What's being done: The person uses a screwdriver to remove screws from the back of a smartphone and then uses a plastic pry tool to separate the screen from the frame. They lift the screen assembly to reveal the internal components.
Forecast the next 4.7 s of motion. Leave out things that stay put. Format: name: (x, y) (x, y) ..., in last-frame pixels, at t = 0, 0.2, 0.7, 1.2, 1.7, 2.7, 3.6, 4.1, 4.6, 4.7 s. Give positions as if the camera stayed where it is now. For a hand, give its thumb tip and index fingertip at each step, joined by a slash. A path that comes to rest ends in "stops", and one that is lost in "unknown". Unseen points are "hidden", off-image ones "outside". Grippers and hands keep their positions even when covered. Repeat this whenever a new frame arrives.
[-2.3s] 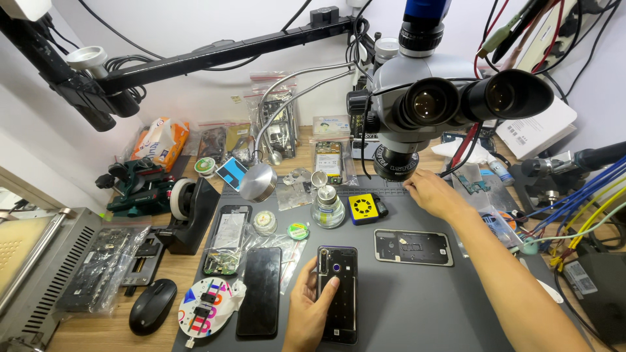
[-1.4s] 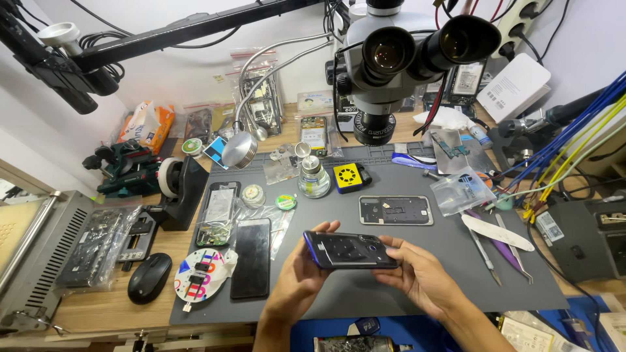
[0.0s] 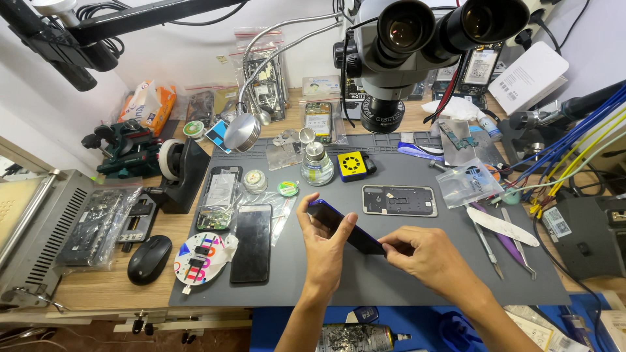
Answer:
blue-edged smartphone with black back: (347, 227) (347, 227) (346, 229) (342, 228) (340, 228) (341, 228) (341, 222) (336, 230) (326, 233) (325, 233)
blue plastic clamp: (458, 330) (458, 330) (458, 330) (458, 330) (458, 330) (458, 330) (458, 330) (458, 330) (474, 343) outside
left hand: (352, 216)/(320, 196) (353, 216)/(322, 198) (348, 217)/(320, 198) (332, 213)/(310, 197) (334, 213)/(311, 200) (339, 221)/(324, 204) (349, 232)/(334, 210) (313, 218)/(301, 203) (308, 222)/(291, 212) (308, 221)/(290, 213)
right hand: (387, 250)/(379, 250) (385, 249)/(382, 252) (383, 252)/(371, 246) (379, 243)/(368, 242) (377, 243)/(376, 252) (366, 237)/(356, 214) (360, 228)/(354, 221) (435, 237)/(420, 242) (489, 349)/(486, 334) outside/(491, 342)

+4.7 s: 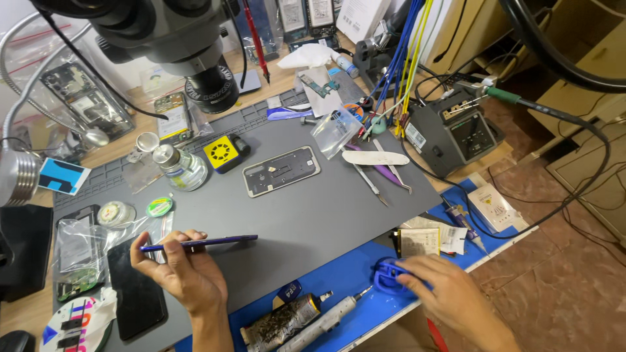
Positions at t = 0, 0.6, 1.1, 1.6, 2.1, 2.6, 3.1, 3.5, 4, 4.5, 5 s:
blue-edged smartphone with black back: (200, 242) (199, 245) (201, 253) (199, 263) (198, 276) (216, 241) (216, 231) (218, 231) (213, 233) stops
blue pry tool with white tip: (288, 292) (288, 292) (288, 292) (288, 292) (303, 266) (321, 234) (268, 223) (276, 220) (258, 224) (257, 226) (251, 236)
flat phone battery with pale label: (420, 242) (421, 259) (420, 262) (420, 262) (420, 262) hidden hidden hidden hidden hidden hidden
left hand: (168, 241)/(148, 240) (166, 246)/(148, 242) (162, 256)/(148, 248) (157, 263)/(151, 247) (141, 274)/(147, 229) (187, 228)/(173, 220) (196, 215)/(180, 217) (191, 215)/(179, 218) (195, 217)/(179, 222) (194, 220)/(178, 223) (191, 222)/(181, 225)
right hand: (400, 280)/(395, 265) (417, 251)/(418, 236) (309, 319)/(316, 307) (306, 316)/(297, 310) (312, 303)/(296, 296) (311, 242)/(313, 235) (255, 228)/(252, 224) (263, 227)/(258, 225) (244, 228)/(241, 225) (244, 231)/(236, 227) (240, 236)/(231, 228)

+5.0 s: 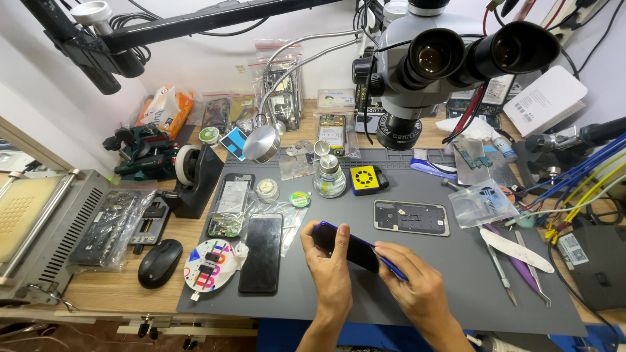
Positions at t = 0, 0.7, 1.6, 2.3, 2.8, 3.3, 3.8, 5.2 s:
blue-edged smartphone with black back: (348, 247) (345, 247) (339, 247) (345, 248) (342, 250) (348, 246) (366, 249) (380, 246)
blue pry tool with white tip: (391, 266) (379, 264) (367, 263) (374, 264) (362, 272) (386, 259) (428, 259) (435, 265)
left hand: (342, 228)/(327, 225) (343, 231)/(327, 230) (329, 234)/(331, 232) (338, 238)/(341, 236) (340, 243)/(341, 238) (347, 250)/(341, 236) (385, 250)/(367, 233) (400, 253)/(395, 236)
right hand: (379, 261)/(377, 250) (371, 254)/(367, 244) (359, 254)/(354, 239) (364, 251)/(360, 241) (360, 258)/(354, 240) (371, 253)/(364, 239) (401, 253)/(399, 247) (416, 259)/(410, 248)

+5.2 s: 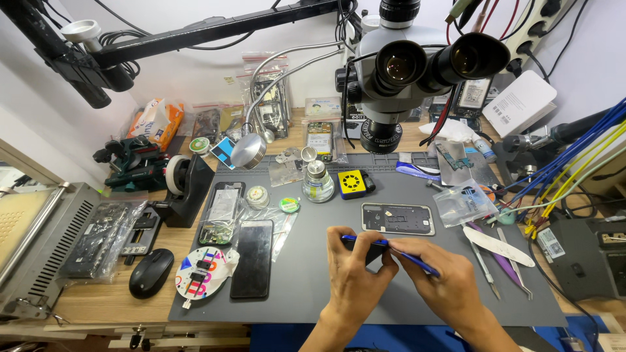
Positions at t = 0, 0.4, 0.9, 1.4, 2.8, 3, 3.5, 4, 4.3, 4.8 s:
blue pry tool with white tip: (417, 262) (421, 270) (422, 270) (425, 270) (397, 282) (407, 270) (419, 274) (420, 276) (404, 279) (433, 278)
left hand: (385, 253)/(379, 237) (394, 256)/(385, 243) (393, 256)/(382, 241) (393, 257)/(384, 242) (386, 256)/(384, 244) (389, 260)/(382, 244) (401, 266)/(387, 239) (402, 271)/(388, 243) (387, 267)/(391, 245) (398, 270)/(409, 248)
right hand: (398, 258)/(392, 247) (405, 266)/(397, 252) (404, 265)/(396, 254) (407, 267)/(402, 257) (395, 267)/(390, 256) (397, 261)/(392, 254) (401, 266)/(401, 260) (403, 266)/(402, 258) (397, 265)/(396, 256) (416, 268)/(417, 265)

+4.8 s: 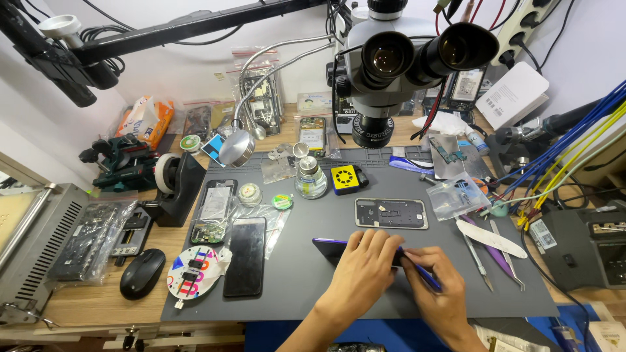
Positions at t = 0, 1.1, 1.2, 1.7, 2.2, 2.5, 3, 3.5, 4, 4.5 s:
blue pry tool with white tip: (423, 273) (439, 283) (439, 277) (431, 281) (430, 274) (418, 277) (402, 276) (393, 274) (382, 271) (384, 274)
left hand: (389, 265)/(399, 243) (408, 265)/(395, 263) (408, 265)/(395, 265) (406, 264)/(396, 267) (410, 269)/(393, 248) (398, 260)/(383, 260) (393, 259)/(383, 258) (371, 258)/(360, 251) (358, 259)/(346, 227) (356, 259)/(324, 230)
right hand: (406, 263)/(407, 260) (421, 270)/(418, 270) (421, 270)/(414, 263) (419, 277)/(415, 268) (418, 272)/(412, 265) (409, 275)/(401, 264) (398, 273)/(390, 262) (383, 269)/(377, 259) (374, 267)/(368, 258) (379, 268)/(369, 256)

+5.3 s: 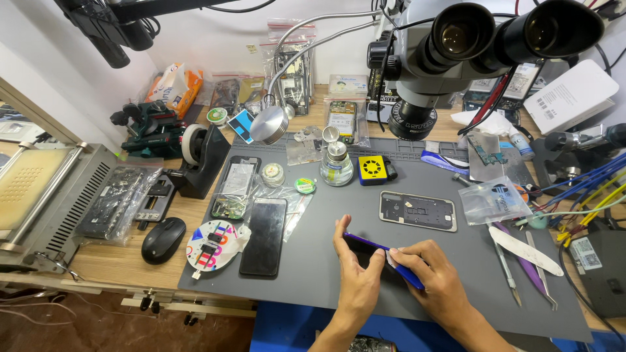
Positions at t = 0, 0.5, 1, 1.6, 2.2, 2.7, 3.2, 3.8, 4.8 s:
blue-edged smartphone with black back: (377, 254) (377, 253) (377, 253) (377, 258) (366, 238) (352, 246) (363, 254) (368, 246) (367, 248)
blue pry tool with white tip: (407, 272) (407, 272) (408, 274) (406, 279) (409, 313) (439, 285) (438, 293) stops
left hand: (377, 252)/(346, 218) (363, 247)/(358, 228) (353, 243)/(357, 230) (344, 245)/(352, 222) (348, 228)/(326, 203) (324, 224)/(335, 197) (332, 235)/(334, 202) (367, 254)/(337, 205) (372, 260)/(333, 206)
right hand: (398, 266)/(393, 253) (399, 266)/(393, 253) (401, 268)/(393, 254) (399, 270)/(392, 258) (398, 294)/(393, 282) (425, 302)/(432, 259) (360, 303)/(377, 251) (380, 296)/(374, 246) (394, 279)/(374, 244)

